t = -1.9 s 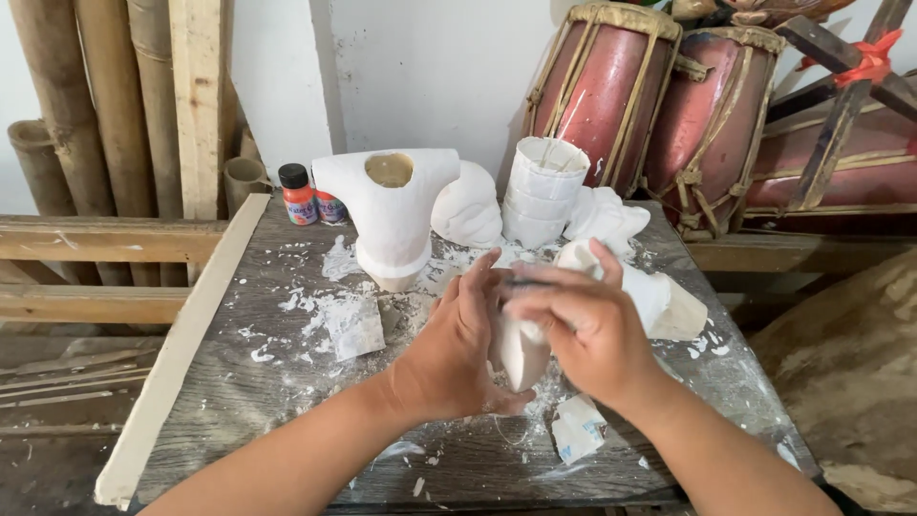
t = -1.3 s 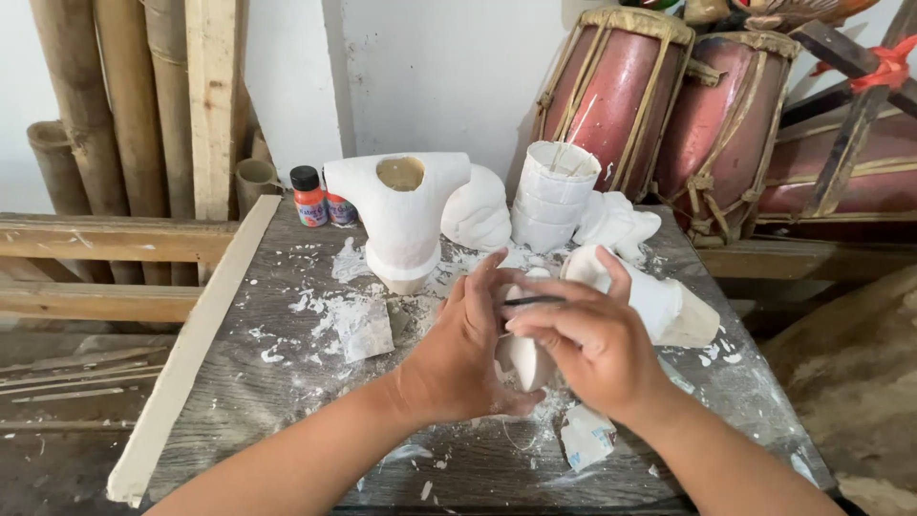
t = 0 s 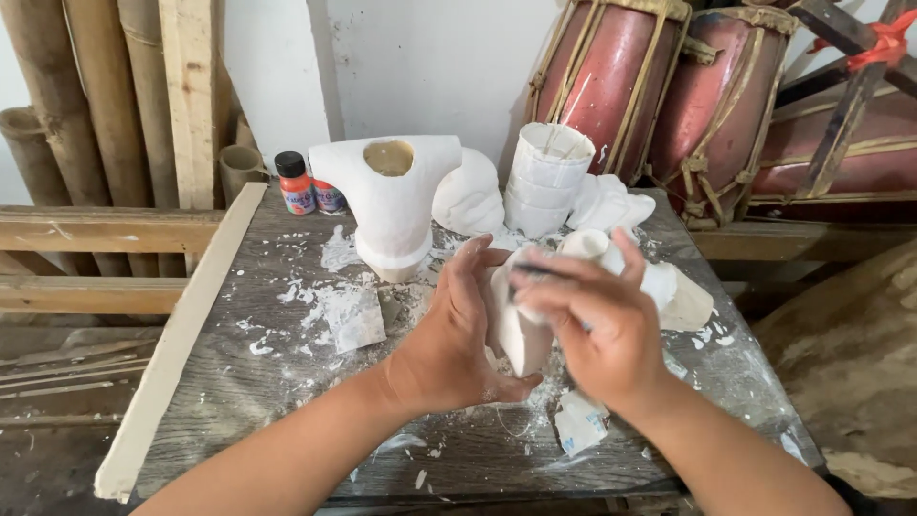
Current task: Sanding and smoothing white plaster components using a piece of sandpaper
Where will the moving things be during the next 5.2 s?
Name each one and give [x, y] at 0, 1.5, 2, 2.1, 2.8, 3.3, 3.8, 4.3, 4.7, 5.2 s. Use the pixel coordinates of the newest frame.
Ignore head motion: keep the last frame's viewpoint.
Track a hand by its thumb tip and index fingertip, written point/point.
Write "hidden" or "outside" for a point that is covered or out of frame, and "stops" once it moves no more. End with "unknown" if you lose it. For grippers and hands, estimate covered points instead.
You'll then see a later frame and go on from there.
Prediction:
white carved leaf-shaped plaster ornament: [519, 327] [482, 290] [488, 282] [490, 278] [512, 287] [486, 264] [492, 287] [500, 287] [467, 265] [498, 288]
folded dark gray sandpaper: [536, 271] [541, 302] hidden hidden hidden [512, 344] [515, 354] [534, 345] [565, 272] [564, 252]
left hand: [535, 392]/[482, 241] [437, 230]/[517, 265] [435, 244]/[534, 265] [443, 253]/[535, 265] [541, 350]/[557, 312] [520, 291]/[492, 248] [463, 258]/[498, 278] [484, 283]/[504, 272] [419, 244]/[485, 259] [470, 254]/[516, 288]
right hand: [528, 309]/[522, 308] [541, 283]/[532, 276] [464, 394]/[505, 243] [470, 348]/[511, 238] [552, 285]/[532, 215] [547, 312]/[541, 271] [514, 365]/[516, 328] [510, 352]/[514, 318] [569, 279]/[575, 282] [567, 264]/[578, 260]

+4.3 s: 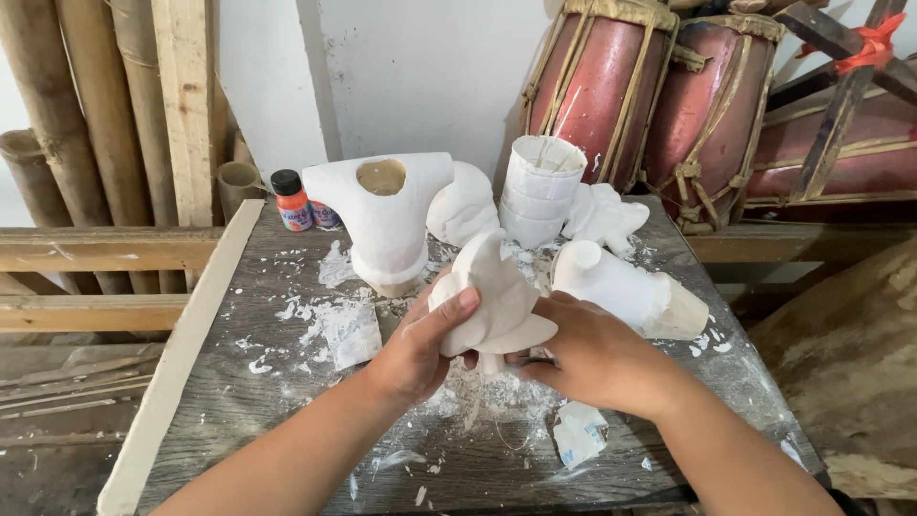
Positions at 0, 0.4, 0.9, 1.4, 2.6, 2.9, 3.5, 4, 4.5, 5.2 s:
white carved leaf-shaped plaster ornament: [491, 301] [457, 280] [489, 303] [492, 302] [498, 306] [497, 312] [496, 306] [500, 343] [502, 342] [489, 337]
folded dark gray sandpaper: [527, 358] [557, 283] [554, 266] [488, 328] [493, 323] [495, 325] [493, 330] [530, 282] [533, 280] [510, 310]
left hand: [475, 299]/[495, 285] [408, 261]/[476, 273] [460, 271]/[507, 302] [464, 283]/[505, 301] [474, 285]/[514, 300] [475, 288]/[512, 304] [469, 283]/[509, 312] [475, 297]/[522, 299] [474, 294]/[515, 301] [470, 292]/[505, 305]
right hand: [504, 366]/[508, 330] [562, 290]/[567, 293] [557, 278]/[568, 273] [484, 361]/[478, 347] [486, 350]/[479, 350] [482, 353]/[479, 351] [481, 354]/[475, 358] [531, 303]/[517, 303] [538, 297]/[520, 299] [509, 340]/[496, 337]

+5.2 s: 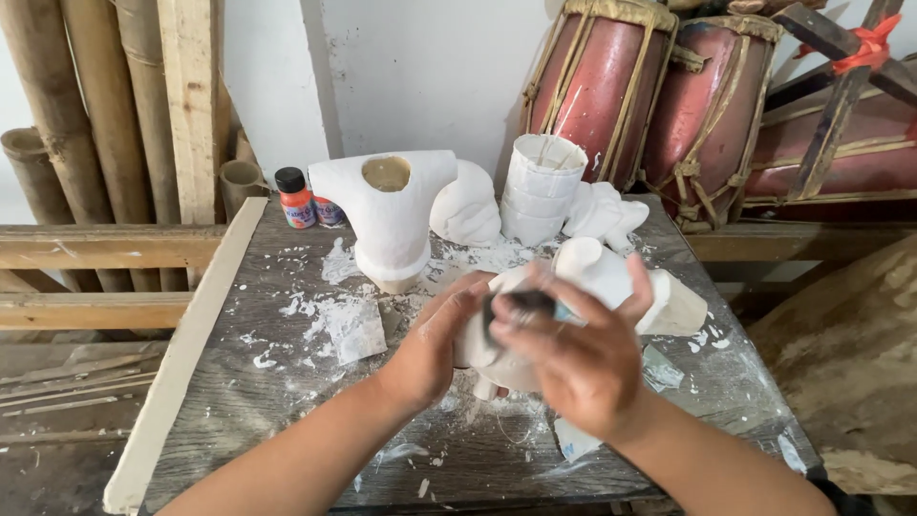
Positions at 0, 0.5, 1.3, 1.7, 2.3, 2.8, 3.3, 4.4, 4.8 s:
white carved leaf-shaped plaster ornament: [496, 335] [507, 338] [504, 308] [509, 342] [496, 330] [505, 300] [509, 334] stops
folded dark gray sandpaper: [517, 308] [539, 275] [497, 332] [539, 277] [510, 310] [493, 344] [546, 270] stops
right hand: [516, 337]/[503, 334] [547, 290]/[526, 292] [492, 353]/[476, 359] [539, 297]/[529, 298] [510, 332]/[503, 332] [481, 371]/[460, 378] [549, 288]/[537, 290] [534, 295]/[524, 287] [544, 288]/[529, 283]

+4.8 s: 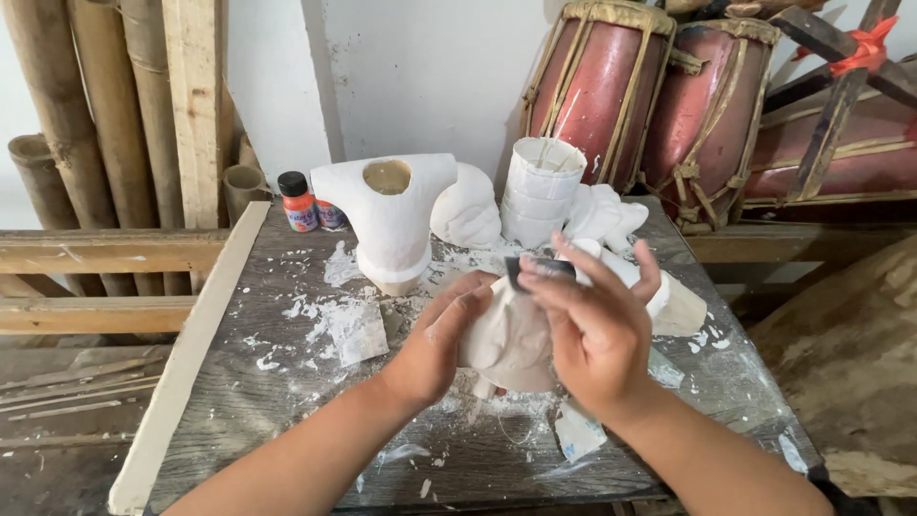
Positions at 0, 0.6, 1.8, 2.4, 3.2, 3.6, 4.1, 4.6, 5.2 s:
white carved leaf-shaped plaster ornament: [506, 335] [507, 325] [505, 301] [484, 306] [471, 302] [480, 302] [472, 302] stops
folded dark gray sandpaper: [537, 272] [572, 225] [584, 244] [517, 273] [505, 292] [527, 272] [504, 294] [487, 324] [487, 326]
left hand: [484, 296]/[511, 305] [481, 289]/[518, 288] [512, 309]/[475, 253] [458, 272]/[460, 239] [446, 267]/[446, 237] stops
right hand: [541, 289]/[526, 283] [589, 235]/[570, 234] [572, 242]/[573, 234] [531, 291]/[512, 272] [526, 305]/[509, 291] [529, 298]/[518, 288] [520, 308]/[505, 304] [497, 360]/[471, 348] [493, 359]/[472, 352]

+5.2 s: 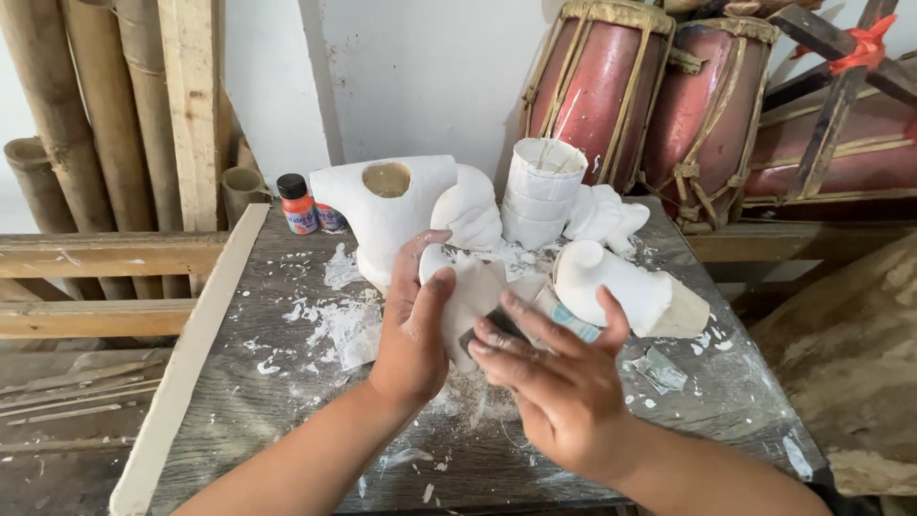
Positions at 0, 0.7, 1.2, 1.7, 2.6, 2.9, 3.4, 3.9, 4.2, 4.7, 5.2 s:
folded dark gray sandpaper: [490, 331] [508, 301] [493, 323] [538, 264] [511, 296] [503, 308] [501, 307] [534, 272] [529, 277] [485, 335] [535, 273]
right hand: [496, 364]/[475, 358] [533, 313]/[510, 301] [519, 358]/[477, 358] [569, 283]/[538, 265] [537, 310]/[513, 299] [524, 322]/[499, 311] [511, 349]/[483, 334] [558, 290]/[537, 272] [546, 298]/[539, 275] [497, 366]/[467, 364] [553, 301]/[533, 283]

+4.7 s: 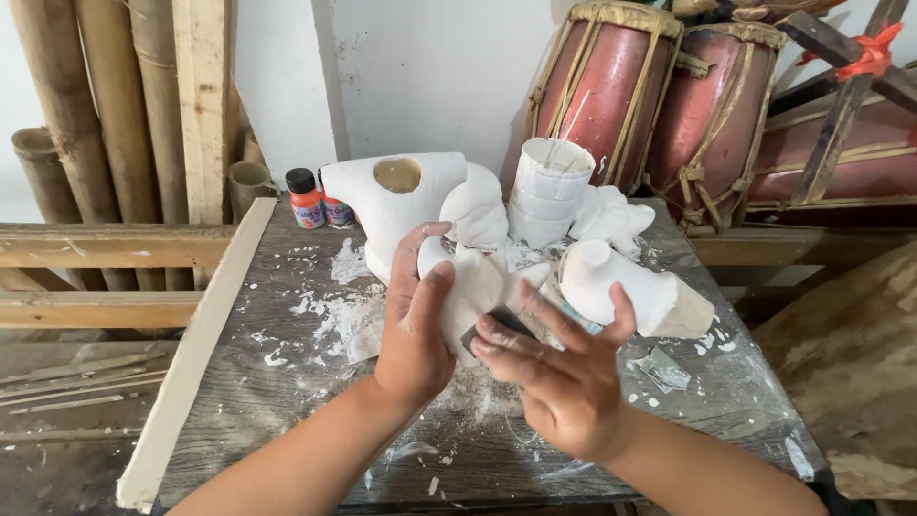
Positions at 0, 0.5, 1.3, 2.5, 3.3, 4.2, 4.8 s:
white carved leaf-shaped plaster ornament: [474, 294] [484, 302] [472, 294] [478, 289] [478, 289] [516, 322] [521, 315]
folded dark gray sandpaper: [494, 330] [545, 269] [500, 327] [579, 258] [563, 264] [557, 279] [555, 261]
left hand: [446, 272]/[449, 231] [454, 274]/[456, 234] [444, 269]/[449, 231] [428, 259]/[420, 230] [450, 253]/[452, 222] [492, 268]/[533, 294] [535, 356]/[515, 291]
right hand: [506, 360]/[476, 358] [562, 297]/[543, 278] [523, 353]/[491, 341] [604, 248]/[590, 222] [560, 270]/[550, 270] [567, 283]/[557, 274] [569, 255]/[560, 252]

